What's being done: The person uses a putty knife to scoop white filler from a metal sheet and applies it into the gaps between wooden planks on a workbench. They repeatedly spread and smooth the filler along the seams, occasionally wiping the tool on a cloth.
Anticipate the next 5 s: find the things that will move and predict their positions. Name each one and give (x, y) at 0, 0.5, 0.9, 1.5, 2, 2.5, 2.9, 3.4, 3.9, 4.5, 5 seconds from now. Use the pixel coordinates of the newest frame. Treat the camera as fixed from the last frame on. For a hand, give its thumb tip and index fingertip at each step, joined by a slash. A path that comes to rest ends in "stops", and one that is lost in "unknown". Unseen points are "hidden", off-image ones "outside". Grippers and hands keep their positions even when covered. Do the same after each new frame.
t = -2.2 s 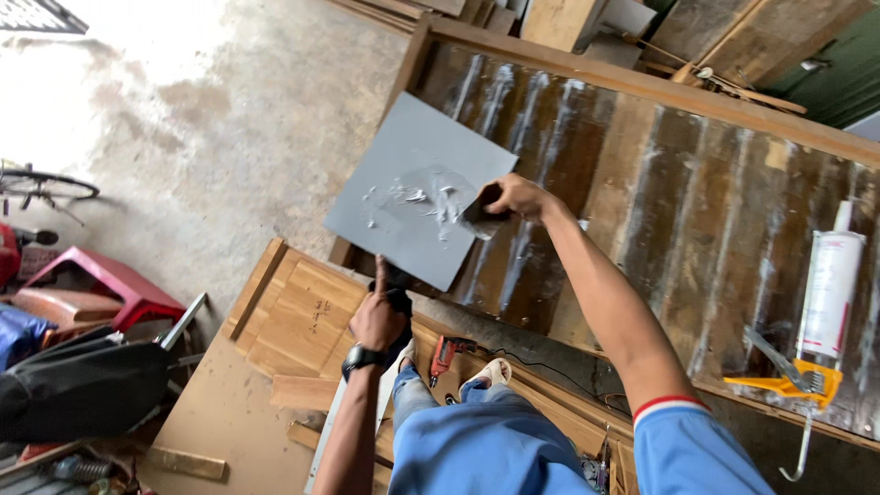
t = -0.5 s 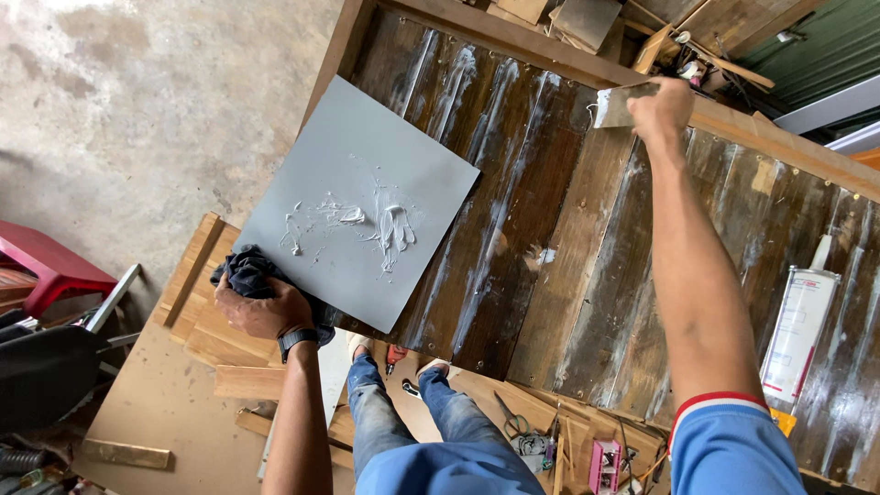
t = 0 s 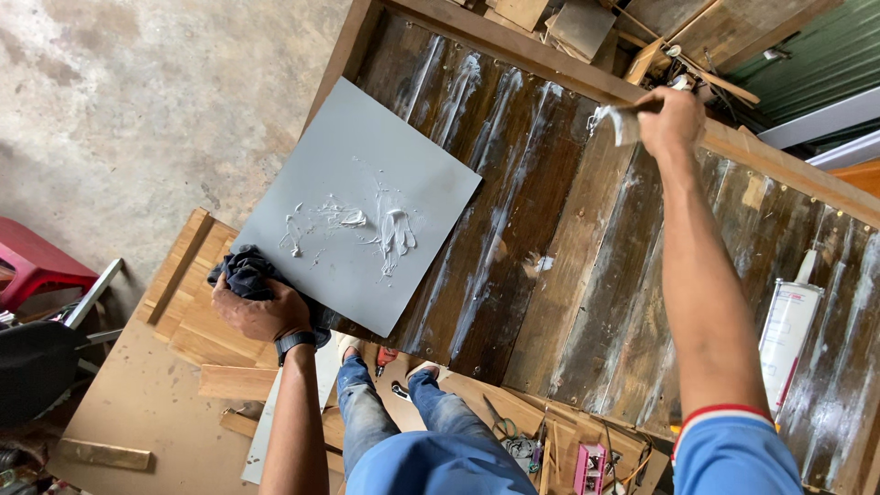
metal putty knife: (626, 121) (615, 115) (610, 132) (608, 140) (607, 157) (614, 113) (606, 131) (596, 165) (588, 190) (593, 188) (593, 200)
right hand: (646, 120)/(638, 103) (627, 103)/(616, 98) (619, 121)/(609, 114) (614, 131)/(606, 127) (629, 152)/(610, 147) (635, 99)/(617, 95) (611, 122)/(603, 111) (601, 152)/(591, 156) (605, 188)/(586, 179) (607, 192)/(593, 183) (612, 209)/(591, 198)

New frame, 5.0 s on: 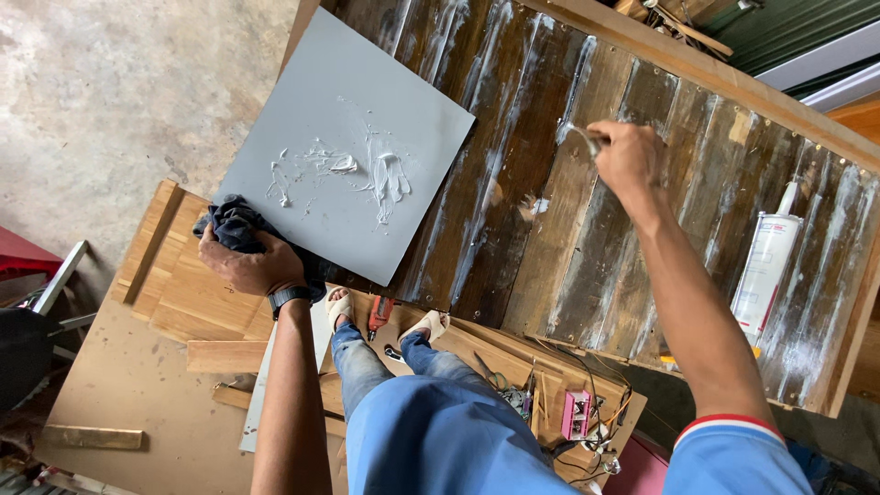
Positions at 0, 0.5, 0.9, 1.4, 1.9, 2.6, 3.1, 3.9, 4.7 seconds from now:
metal putty knife: (586, 139) (572, 163) (570, 155) (538, 155) (396, 143) (471, 184) (581, 155) (581, 156) (567, 168)
left hand: (248, 229)/(203, 222) (247, 231)/(204, 222) (245, 227)/(200, 223) (260, 229)/(207, 219) (271, 210)/(213, 216) (263, 215)/(213, 217) (259, 210)/(209, 217) stops
right hand: (604, 148)/(583, 138) (592, 167)/(570, 162) (603, 156)/(572, 157) (568, 169)/(537, 150) (422, 140)/(392, 144) (476, 178)/(456, 166) (580, 157)/(593, 139) (589, 159)/(584, 146) (578, 177)/(562, 172)

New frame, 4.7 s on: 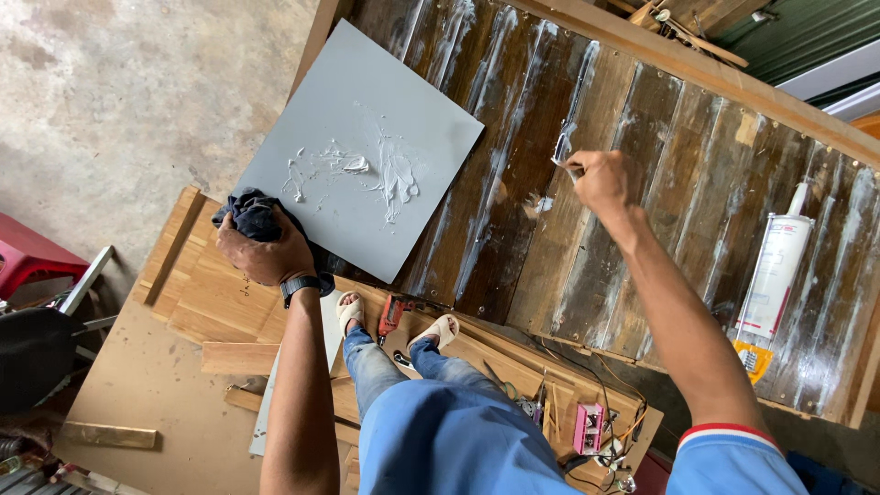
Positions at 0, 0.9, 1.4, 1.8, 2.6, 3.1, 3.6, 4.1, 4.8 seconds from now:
metal putty knife: (571, 169) (581, 146) (578, 134) (569, 166) (562, 187) (573, 187) (549, 214) (592, 121) (573, 123)
right hand: (582, 178)/(566, 173) (591, 151)/(576, 142) (594, 136)/(573, 130) (592, 169)/(567, 165) (570, 192)/(559, 181) (582, 191)/(569, 180) (572, 212)/(551, 210) (607, 123)/(589, 113) (590, 118)/(569, 120)

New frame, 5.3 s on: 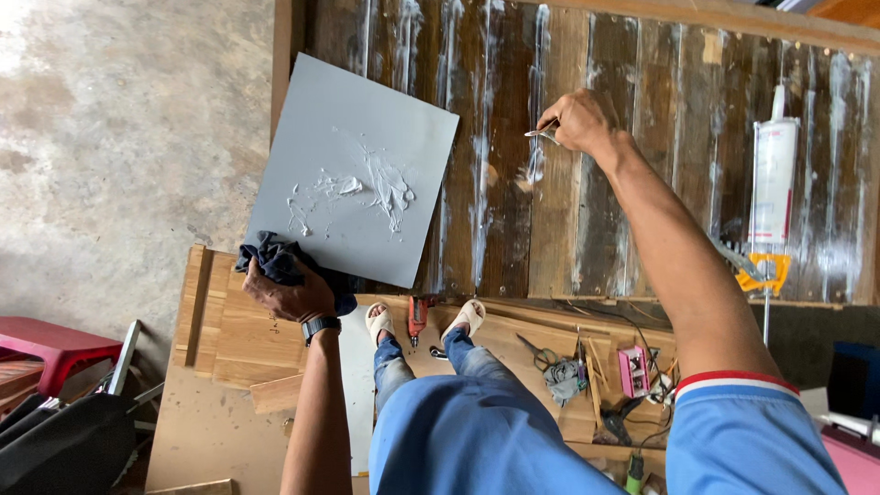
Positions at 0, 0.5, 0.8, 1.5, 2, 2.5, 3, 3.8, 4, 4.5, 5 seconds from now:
metal putty knife: (545, 133) (543, 175) (541, 215) (416, 164) (417, 190) (444, 206) (564, 210) (548, 177) (543, 180) (546, 193) (542, 212)
right hand: (558, 123)/(539, 128) (565, 170)/(539, 173) (557, 211)/(538, 221) (432, 173)/(417, 175) (430, 190)/(414, 195) (435, 204)/(442, 187) (569, 213)/(583, 196) (558, 179)/(552, 170) (553, 183)/(547, 175) (560, 194)/(548, 190) (554, 210)/(541, 205)

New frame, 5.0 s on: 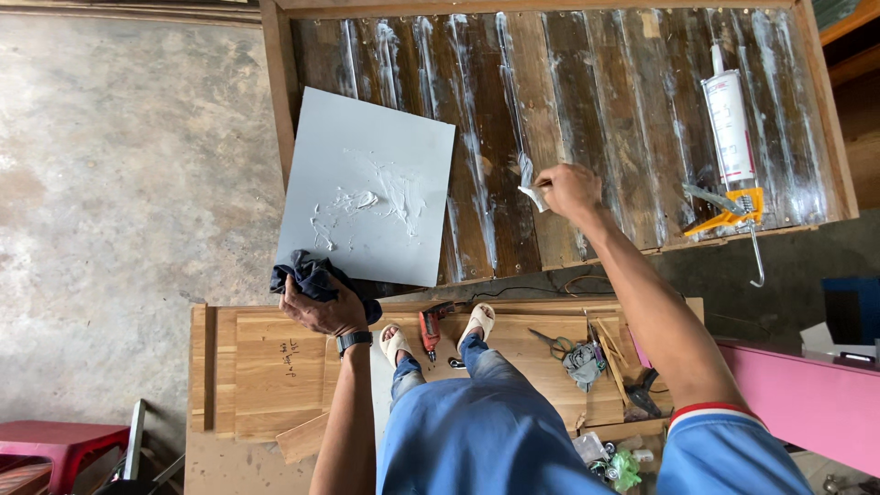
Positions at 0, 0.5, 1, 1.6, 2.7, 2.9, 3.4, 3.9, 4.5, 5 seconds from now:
metal putty knife: (535, 194) (539, 192) (540, 193) (536, 206) (552, 201) (542, 219) (533, 235) (542, 230) (519, 151) (524, 180)
right hand: (545, 190)/(532, 188) (551, 197)/(545, 189) (552, 198)/(551, 204) (544, 210)/(545, 214) (568, 207)/(567, 218) (554, 219)/(550, 224) (540, 242)/(536, 243) (559, 239)/(548, 235) (534, 148)/(523, 151) (542, 178)/(536, 184)

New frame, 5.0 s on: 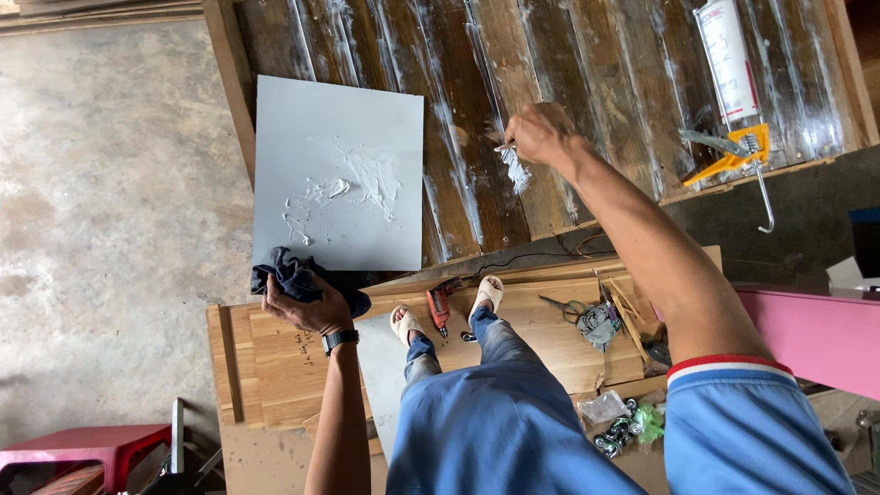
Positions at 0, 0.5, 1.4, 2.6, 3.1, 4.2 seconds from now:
metal putty knife: (506, 147) (516, 174) (538, 198) (528, 214) (523, 183) (553, 235)
right hand: (524, 142)/(519, 150) (541, 171)/(542, 185) (546, 189)/(548, 195) (540, 224)/(540, 229) (544, 198)/(531, 196) (559, 235)/(549, 219)

